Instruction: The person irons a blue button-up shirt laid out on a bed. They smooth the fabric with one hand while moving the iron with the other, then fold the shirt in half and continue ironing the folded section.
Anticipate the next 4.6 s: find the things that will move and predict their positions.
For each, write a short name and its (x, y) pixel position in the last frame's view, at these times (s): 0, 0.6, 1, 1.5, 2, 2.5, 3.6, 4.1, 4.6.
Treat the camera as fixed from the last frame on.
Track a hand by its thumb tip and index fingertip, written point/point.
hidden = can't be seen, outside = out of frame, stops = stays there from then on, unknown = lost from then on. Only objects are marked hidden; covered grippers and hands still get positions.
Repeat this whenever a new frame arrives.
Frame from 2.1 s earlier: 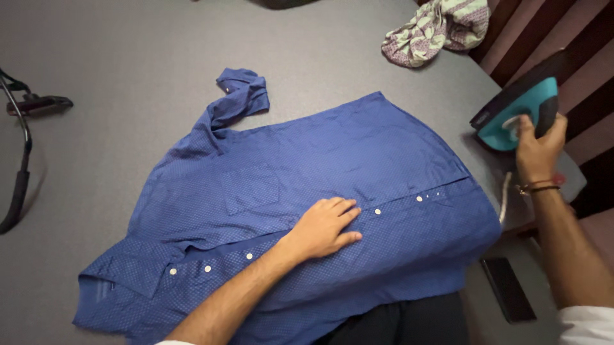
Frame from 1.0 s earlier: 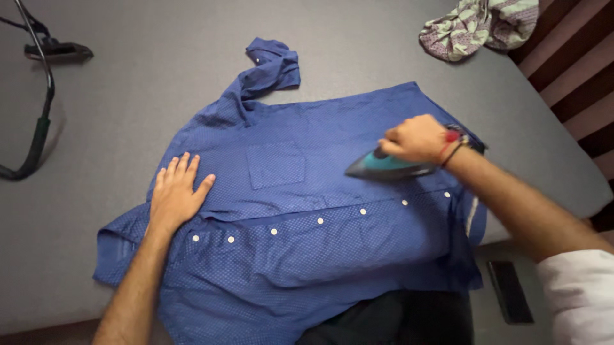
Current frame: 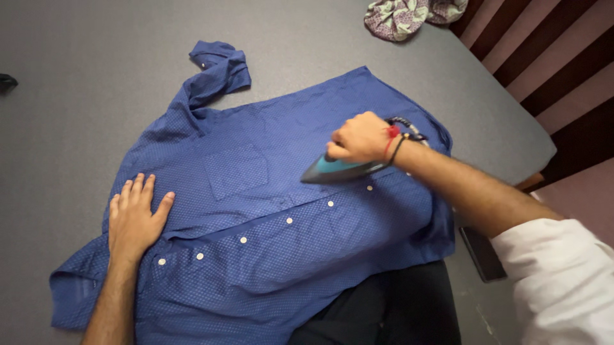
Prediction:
teal and black iron: (350, 163) (403, 145) (359, 160) (419, 127) stops
left hand: (171, 196)/(149, 175) (171, 196)/(150, 176) (170, 195)/(148, 174) (175, 194)/(152, 174) (169, 193)/(150, 176) (450, 250)/(459, 222) (438, 248)/(446, 223) (405, 263)/(402, 267) (382, 280)/(382, 273)
right hand: (329, 148)/(343, 147) (388, 128)/(394, 131) (339, 145)/(354, 143) (437, 138)/(450, 120) (461, 221)/(452, 223) (447, 233)/(446, 218) (438, 274)/(435, 246) (440, 265)/(438, 242) (447, 132)/(460, 102)

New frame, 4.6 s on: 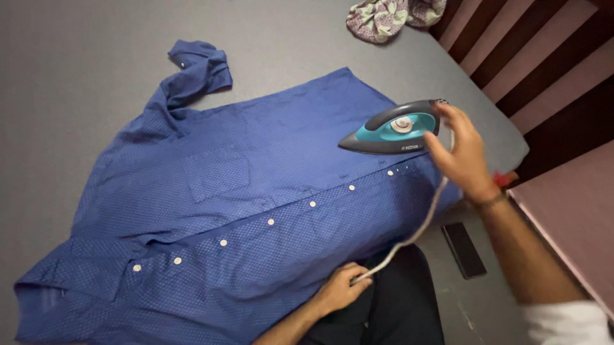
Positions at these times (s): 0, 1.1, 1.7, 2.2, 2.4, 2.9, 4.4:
teal and black iron: (395, 130) (360, 141) (286, 171) (297, 168) (254, 183) (265, 169) (240, 189)
blue button-up shirt: (254, 205) (254, 205) (254, 205) (254, 205) (254, 205) (254, 205) (242, 217)
left hand: (368, 283)/(367, 276) (337, 240)/(314, 201) (243, 216)/(236, 205) (197, 215)/(160, 196) (203, 223)/(154, 198) (70, 263)/(58, 245) (119, 305)/(112, 279)
right hand: (427, 134)/(439, 105) (364, 140)/(349, 131) (284, 170)/(269, 163) (299, 166)/(284, 157) (246, 181)/(241, 177) (261, 166)/(254, 161) (233, 186)/(224, 180)

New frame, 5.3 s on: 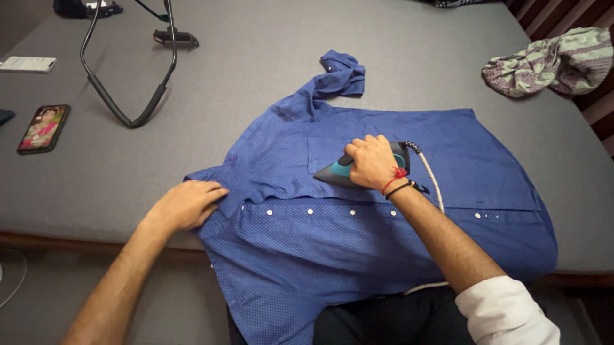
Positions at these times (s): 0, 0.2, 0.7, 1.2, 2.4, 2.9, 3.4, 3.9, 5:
teal and black iron: (360, 168) (360, 167) (321, 171) (315, 174) (310, 177) (278, 177) (271, 180) (280, 180) (308, 157)
left hand: (214, 208)/(225, 191) (219, 202)/(225, 191) (215, 205)/(215, 194) (212, 205)/(214, 195) (215, 200)/(214, 192) (224, 192)/(220, 174) (222, 191)/(221, 170) (216, 193)/(217, 173) (191, 180)/(210, 163)
right hand: (355, 163)/(351, 156) (355, 164)/(350, 156) (315, 169)/(312, 164) (313, 173)/(306, 167) (299, 173)/(300, 168) (264, 167)/(256, 156) (243, 164)/(255, 156) (257, 161)/(270, 155) (289, 136)/(302, 131)

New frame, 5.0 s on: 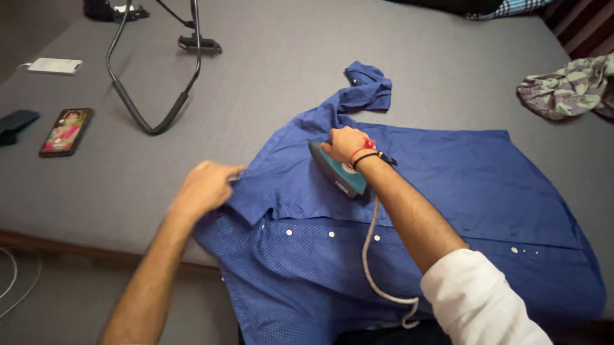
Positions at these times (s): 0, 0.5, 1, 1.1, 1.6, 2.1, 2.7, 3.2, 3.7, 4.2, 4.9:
teal and black iron: (341, 169) (362, 181) (375, 170) (371, 165) (407, 178) (404, 173) (425, 176) (421, 153) (400, 146) (401, 144) (416, 134)
left hand: (224, 187)/(243, 170) (289, 153)/(286, 140) (274, 144)/(271, 127) (273, 144)/(271, 127) (270, 143)/(268, 126) (357, 153)/(352, 134) (320, 142)/(308, 122) (318, 139)/(304, 120) (317, 139)/(302, 119) (318, 140)/(304, 121) (368, 132)/(364, 114)
right hand: (323, 146)/(336, 141) (340, 165)/(346, 158) (356, 150)/(368, 145) (352, 145)/(364, 141) (387, 159)/(398, 153) (386, 150)/(398, 148) (410, 152)/(421, 148) (404, 128)/(416, 125) (383, 128)/(391, 122) (383, 125)/(394, 119) (401, 115)/(413, 111)

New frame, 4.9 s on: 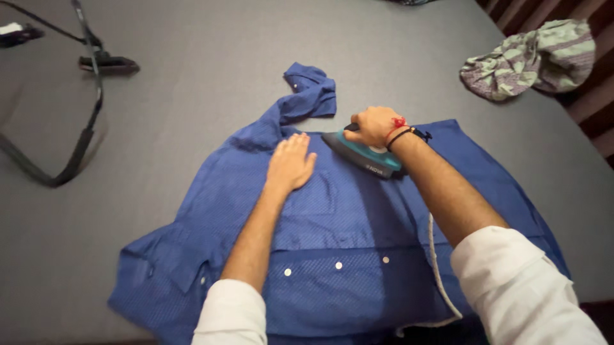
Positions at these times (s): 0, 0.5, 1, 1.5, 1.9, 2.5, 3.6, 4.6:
teal and black iron: (365, 151) (417, 146) (373, 136) (421, 139) (425, 137) (414, 131) (432, 138) (456, 165)
left hand: (316, 155)/(309, 137) (309, 152)/(302, 131) (303, 152)/(299, 130) (302, 157)/(298, 136) stops
right hand: (346, 134)/(357, 127) (398, 133)/(415, 126) (342, 125)/(353, 131) (393, 124)/(406, 130) (394, 124)/(409, 130) (385, 118)/(398, 124) (404, 122)/(415, 128) (424, 147)/(442, 156)

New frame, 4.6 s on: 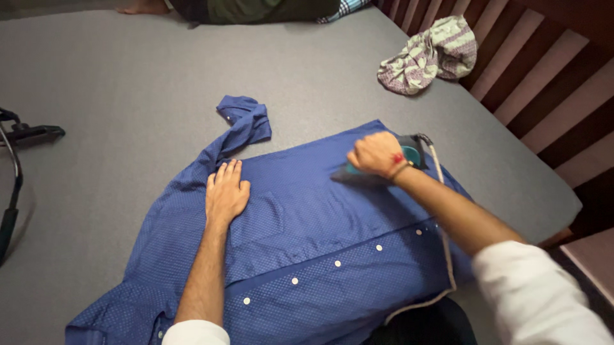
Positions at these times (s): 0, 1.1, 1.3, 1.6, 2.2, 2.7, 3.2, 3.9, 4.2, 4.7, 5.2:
teal and black iron: (381, 162) (386, 168) (383, 171) (385, 187) (343, 211) (422, 181) (355, 209) (437, 180) (434, 181) (380, 184) (332, 191)
left hand: (244, 182)/(236, 161) (324, 190)/(316, 170) (324, 191)/(312, 172) (266, 201)/(251, 180) (244, 206)/(230, 185) (243, 208)/(229, 188) (245, 209)/(231, 188) (240, 209)/(226, 189) stops
right hand: (351, 151)/(368, 156) (352, 154)/(367, 159) (350, 158)/(365, 160) (357, 183)/(371, 180) (309, 208)/(327, 204) (393, 174)/(408, 173) (320, 207)/(338, 202) (408, 171)/(422, 171) (408, 179)/(423, 168) (353, 174)/(379, 165) (306, 170)/(329, 171)

